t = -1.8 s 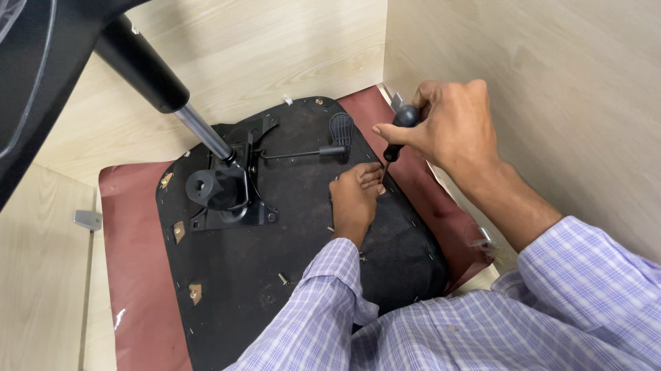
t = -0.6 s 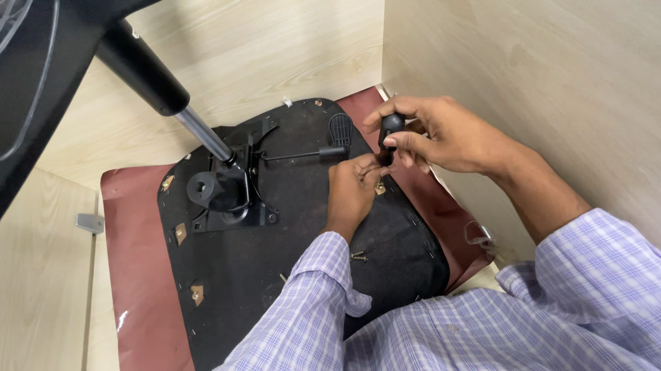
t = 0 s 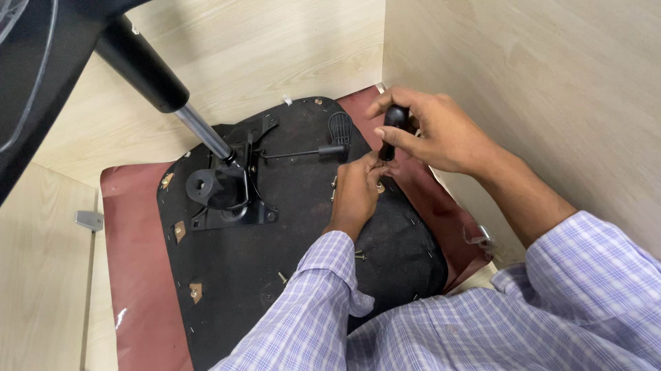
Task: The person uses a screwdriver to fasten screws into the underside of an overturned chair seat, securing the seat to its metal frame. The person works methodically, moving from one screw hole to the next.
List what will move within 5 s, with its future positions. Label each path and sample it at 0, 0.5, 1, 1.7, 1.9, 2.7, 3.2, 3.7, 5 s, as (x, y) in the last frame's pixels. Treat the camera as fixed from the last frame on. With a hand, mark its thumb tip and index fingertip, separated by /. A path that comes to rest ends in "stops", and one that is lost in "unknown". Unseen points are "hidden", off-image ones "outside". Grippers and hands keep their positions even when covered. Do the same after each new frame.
black-handled screwdriver: (393, 132) (396, 138) (397, 133) (392, 131) (391, 133) (386, 135) (370, 135) (374, 137) (400, 119)
left hand: (381, 167)/(394, 159) (389, 174)/(391, 170) (395, 171)/(395, 163) (391, 172)/(394, 170) (389, 170)/(395, 165) (382, 174)/(386, 171) (377, 178)/(382, 173) (378, 181)/(380, 174) (383, 194)/(372, 174)
right hand: (378, 132)/(379, 117) (377, 140)/(399, 118) (383, 134)/(410, 122) (396, 129)/(376, 116) (397, 131)/(380, 120) (385, 138)/(377, 114) (368, 143)/(356, 120) (361, 141)/(374, 108) (394, 128)/(397, 102)

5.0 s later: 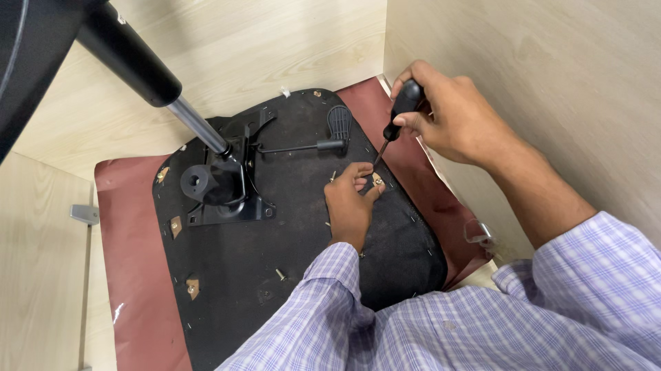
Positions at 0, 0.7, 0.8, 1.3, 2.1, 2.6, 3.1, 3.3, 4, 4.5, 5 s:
black-handled screwdriver: (401, 113) (402, 126) (399, 127) (390, 130) (388, 132) (382, 130) (370, 137) (372, 136) (369, 141) (375, 131) (389, 127)
left hand: (382, 189)/(371, 168) (382, 185)/(375, 174) (382, 185)/(376, 175) (374, 183)/(379, 173) (386, 181)/(381, 170) (382, 174)/(382, 173) (378, 176)/(377, 175) (377, 175)/(379, 173) (372, 177)/(374, 174) (372, 174)/(379, 171) (385, 178)/(381, 180)
right hand: (394, 122)/(397, 96) (394, 134)/(402, 111) (390, 137)/(402, 114) (378, 140)/(395, 113) (376, 130)/(391, 105) (376, 132)/(372, 108) (369, 144)/(361, 118) (368, 145)/(374, 121) (360, 147)/(349, 130) (362, 136)/(364, 118) (370, 129)/(383, 103)

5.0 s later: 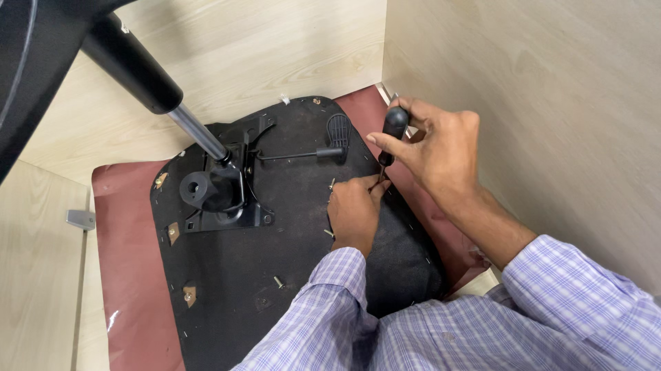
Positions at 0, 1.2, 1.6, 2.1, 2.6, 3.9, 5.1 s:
right hand: (374, 137)/(387, 111) (386, 145)/(381, 122) (381, 132)/(414, 120) (383, 149)/(380, 121) (391, 134)/(391, 105) (372, 148)/(381, 119) (376, 145)/(407, 132)

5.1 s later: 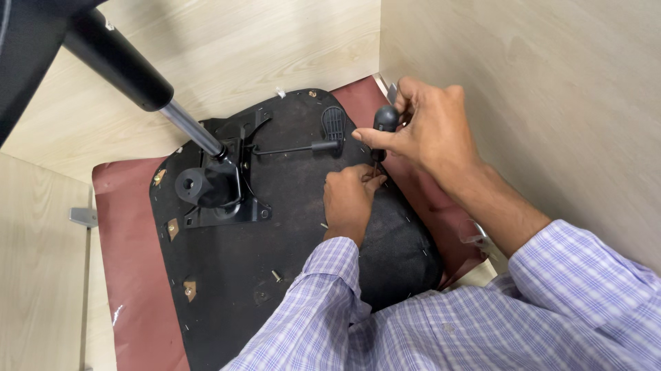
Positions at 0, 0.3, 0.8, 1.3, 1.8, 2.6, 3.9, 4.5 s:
black-handled screwdriver: (383, 132) (376, 127) (375, 131) (382, 127) (368, 130) (378, 133) (377, 123) (399, 124)
left hand: (384, 177)/(377, 175) (379, 172)/(374, 176) (382, 170)/(374, 173) (385, 174)/(380, 174) (379, 162)/(375, 161) (375, 166)/(381, 156) (375, 169)/(381, 157) (376, 187)/(364, 165)
right hand: (365, 135)/(397, 121) (362, 127)/(351, 98) (358, 123)/(381, 109) (368, 132)/(377, 100) (371, 133)/(359, 114) (368, 142)/(366, 121) (360, 132)/(374, 105) (392, 127)/(398, 106)

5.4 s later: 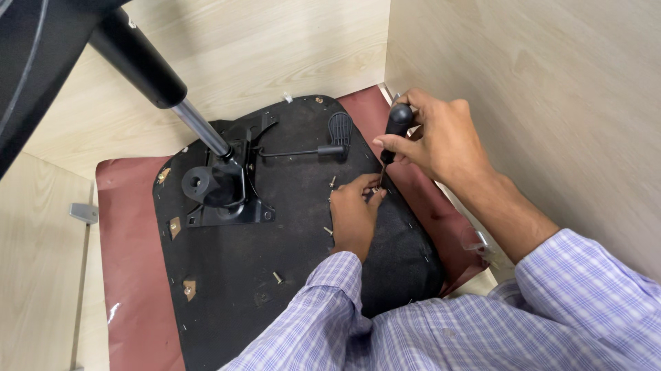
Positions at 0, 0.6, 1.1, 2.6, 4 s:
black-handled screwdriver: (396, 133) (385, 139) (392, 138) (376, 147) (393, 141)
right hand: (380, 142)/(399, 114) (383, 142)/(374, 120) (375, 146)/(396, 120) (371, 156)/(365, 129) (391, 146)/(384, 115)

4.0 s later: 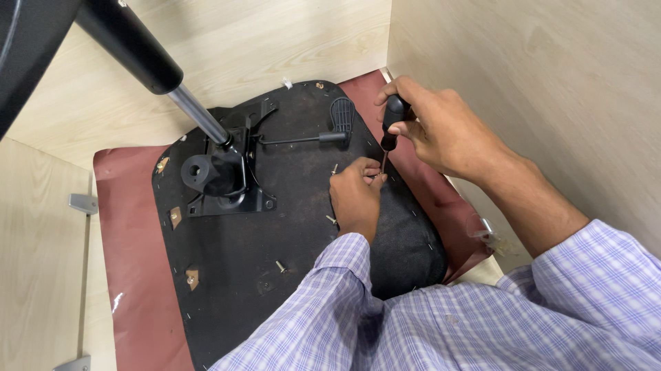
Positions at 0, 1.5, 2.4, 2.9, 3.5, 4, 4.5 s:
right hand: (390, 129)/(383, 96) (385, 128)/(377, 95) (387, 124)/(409, 86) (387, 131)/(389, 99) (386, 120)/(416, 103) (395, 123)/(387, 94) (388, 123)/(376, 102)

